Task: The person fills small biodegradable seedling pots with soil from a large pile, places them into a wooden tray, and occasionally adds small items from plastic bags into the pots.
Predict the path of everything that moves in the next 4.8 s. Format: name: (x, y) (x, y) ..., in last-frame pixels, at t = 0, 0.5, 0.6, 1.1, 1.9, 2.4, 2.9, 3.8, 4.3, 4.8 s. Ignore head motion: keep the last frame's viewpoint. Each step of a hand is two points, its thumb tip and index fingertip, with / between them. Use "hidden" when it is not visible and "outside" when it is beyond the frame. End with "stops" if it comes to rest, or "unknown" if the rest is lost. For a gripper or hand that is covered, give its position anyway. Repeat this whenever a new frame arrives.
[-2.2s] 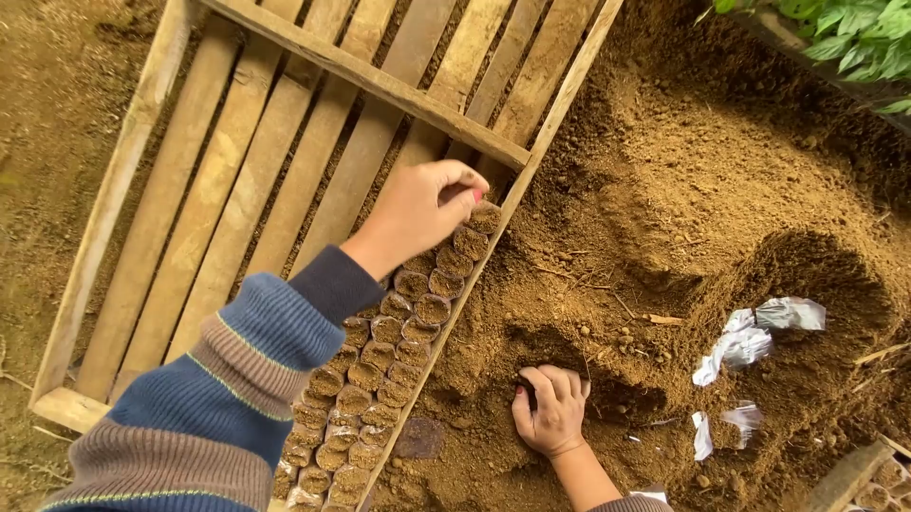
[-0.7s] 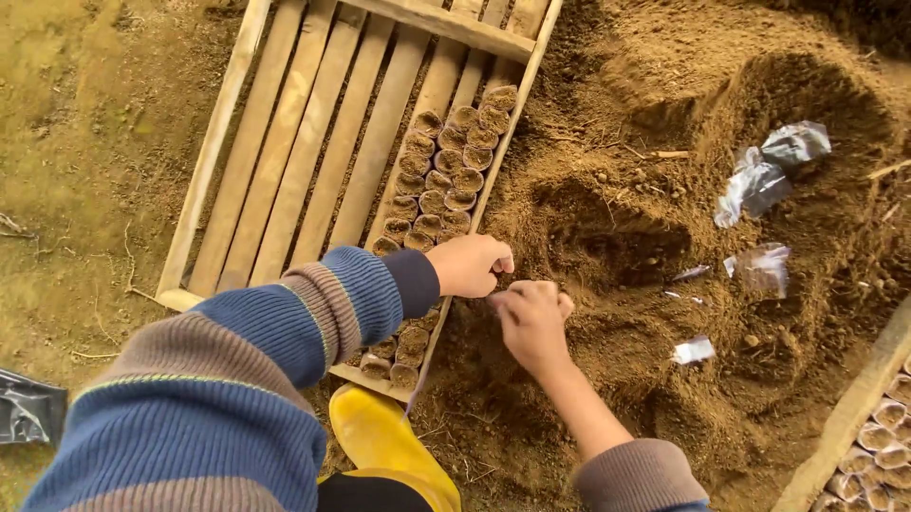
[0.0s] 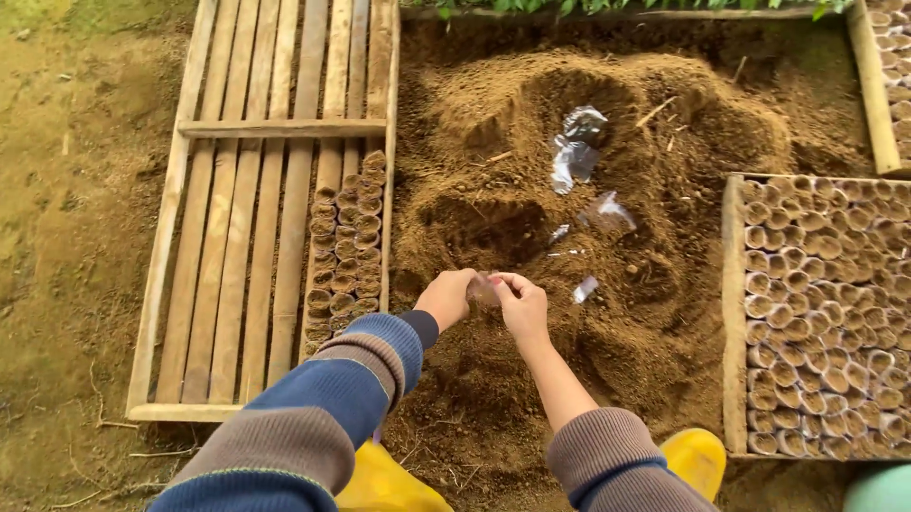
left hand: (460, 300)/(477, 285) (487, 291)/(488, 274) (490, 297)/(494, 279) (484, 297)/(492, 277) (487, 299)/(482, 286) (485, 302)/(483, 295) (479, 288)/(482, 280) (484, 285)/(488, 282) (474, 295)/(483, 298) (486, 302)/(488, 303)
right hand: (492, 281)/(487, 278) (489, 296)/(494, 281) (499, 291)/(496, 287) (483, 296)/(482, 292) (493, 301)/(500, 301) (493, 301)/(493, 303) (497, 292)/(494, 292) (502, 287)/(501, 287) (483, 342)/(487, 332) (534, 243)/(534, 270)

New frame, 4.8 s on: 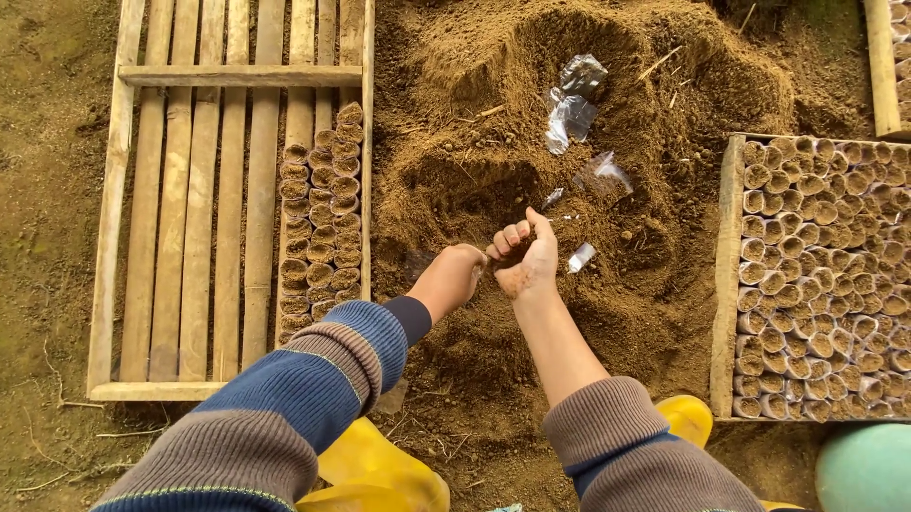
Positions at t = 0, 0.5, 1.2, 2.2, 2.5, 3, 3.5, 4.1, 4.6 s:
small clear plastic seedling bag: (483, 260) (483, 272) (482, 263) (469, 264) (470, 269) (472, 262) (466, 251) (471, 267) (478, 271)
left hand: (476, 270)/(478, 271) (475, 282)/(480, 280) (468, 268)/(484, 246) (453, 265)/(470, 256) (458, 271)/(472, 260) (462, 268)/(476, 261) (449, 259)/(465, 242) (460, 279)/(471, 266) (465, 287)/(470, 276)
right hand: (529, 208)/(529, 238) (524, 205)/(505, 243) (495, 270)/(494, 253) (515, 286)/(517, 280) (522, 197)/(535, 192) (484, 265)/(485, 256) (490, 255)/(485, 251) (532, 231)/(517, 263) (517, 197)/(508, 238)

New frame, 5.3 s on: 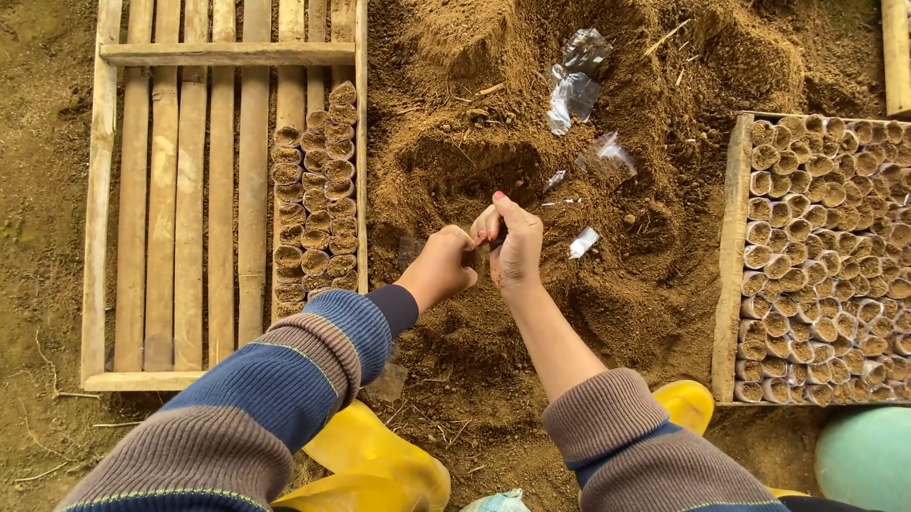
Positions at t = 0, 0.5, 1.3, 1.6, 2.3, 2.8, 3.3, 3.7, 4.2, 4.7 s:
small clear plastic seedling bag: (475, 253) (465, 250) (478, 238) (475, 246) (479, 246) (477, 249) (476, 246) (459, 234) (468, 245) (477, 256)
left hand: (465, 274)/(471, 255) (468, 256)/(466, 241) (459, 258)/(480, 203) (470, 261)/(484, 229) (486, 264)/(482, 232) (486, 265)/(485, 247) (483, 264)/(484, 251) (467, 248)/(469, 229) (469, 257)/(477, 236) (472, 273)/(477, 249)
right hand: (497, 194)/(490, 236) (467, 255)/(481, 245) (493, 242)/(486, 230) (495, 245)/(482, 228) (502, 249)/(481, 233) (483, 232)/(474, 223) (485, 237)/(480, 221) (490, 257)/(489, 259) (469, 291)/(473, 289) (548, 160)/(526, 185)

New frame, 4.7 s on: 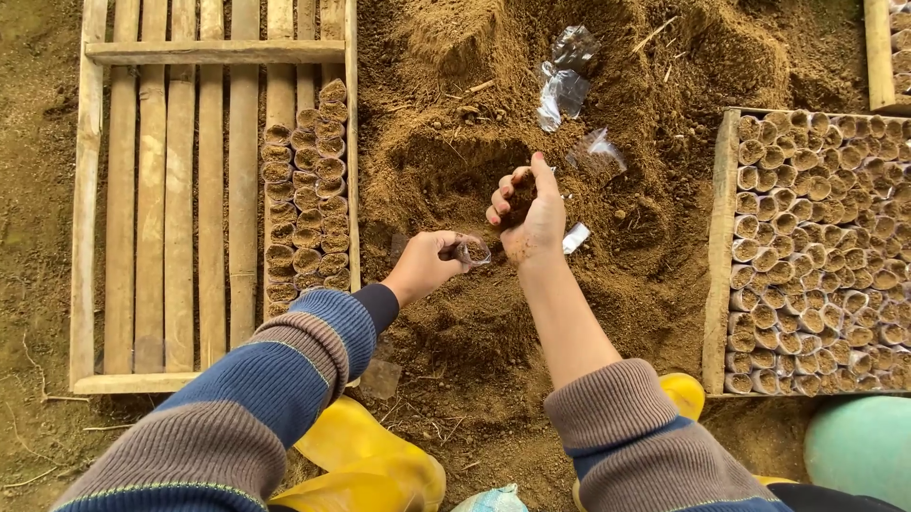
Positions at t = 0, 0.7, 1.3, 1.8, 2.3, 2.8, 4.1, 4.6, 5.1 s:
small clear plastic seedling bag: (471, 252) (474, 247) (471, 249) (473, 249) (464, 240) (456, 243) (479, 259) (497, 268) (473, 255)
left hand: (466, 268)/(471, 244) (475, 265)/(478, 237) (478, 266)/(481, 237) (479, 265)/(476, 243) (469, 260)/(467, 239) (459, 261)/(462, 241) (475, 278)/(477, 264) (510, 287)/(508, 259) (480, 275)/(481, 248)
right hand: (539, 154)/(518, 180) (514, 164)/(497, 192) (501, 171)/(485, 203) (494, 175)/(477, 212) (475, 206)/(479, 223) (467, 242)/(476, 239) (504, 249)/(498, 242) (489, 303)/(490, 285) (493, 252)/(498, 243)

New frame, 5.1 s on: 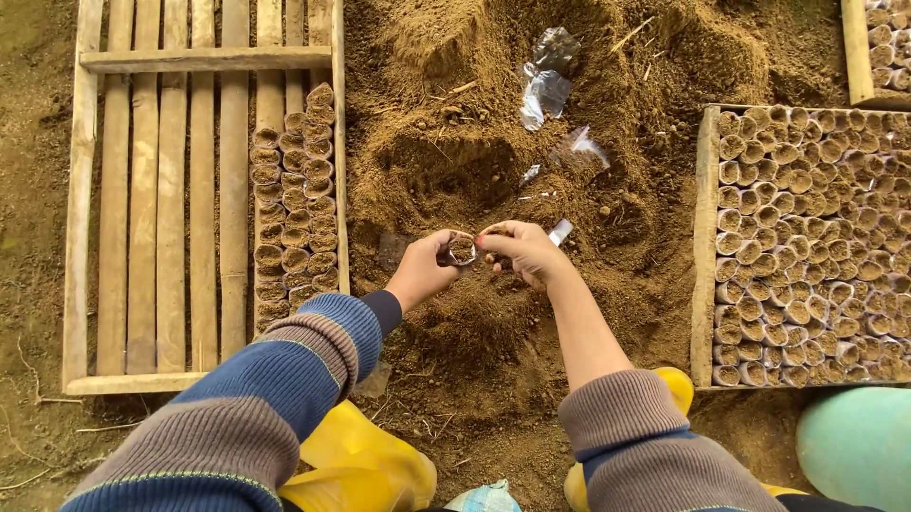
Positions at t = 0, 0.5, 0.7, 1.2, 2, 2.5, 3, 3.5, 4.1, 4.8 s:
left hand: (467, 270)/(468, 244) (465, 272)/(472, 250) (466, 273)/(472, 250) (474, 275)/(472, 253) (472, 270)/(470, 252) (467, 273)/(469, 251) (468, 270)/(471, 254) (468, 271)/(472, 255) (465, 270)/(463, 263) (462, 265)/(459, 267)
right hand: (478, 246)/(484, 238) (472, 249)/(474, 249) (472, 251)/(475, 250) (495, 180)/(479, 213) (452, 249)/(461, 229) (456, 252)/(470, 229) (455, 250)/(470, 230) (454, 251)/(468, 232) (452, 257)/(465, 237) (453, 257)/(465, 242)

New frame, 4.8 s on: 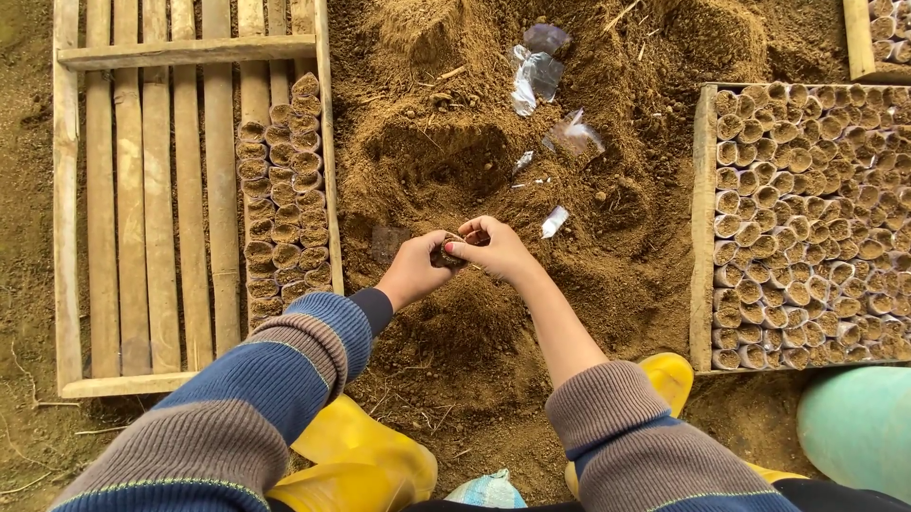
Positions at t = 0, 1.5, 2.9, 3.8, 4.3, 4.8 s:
left hand: (457, 256)/(454, 258) (455, 256)/(448, 263) (454, 271)/(445, 267) (452, 271)/(461, 257) (451, 254)/(455, 236) (456, 263)/(459, 237)

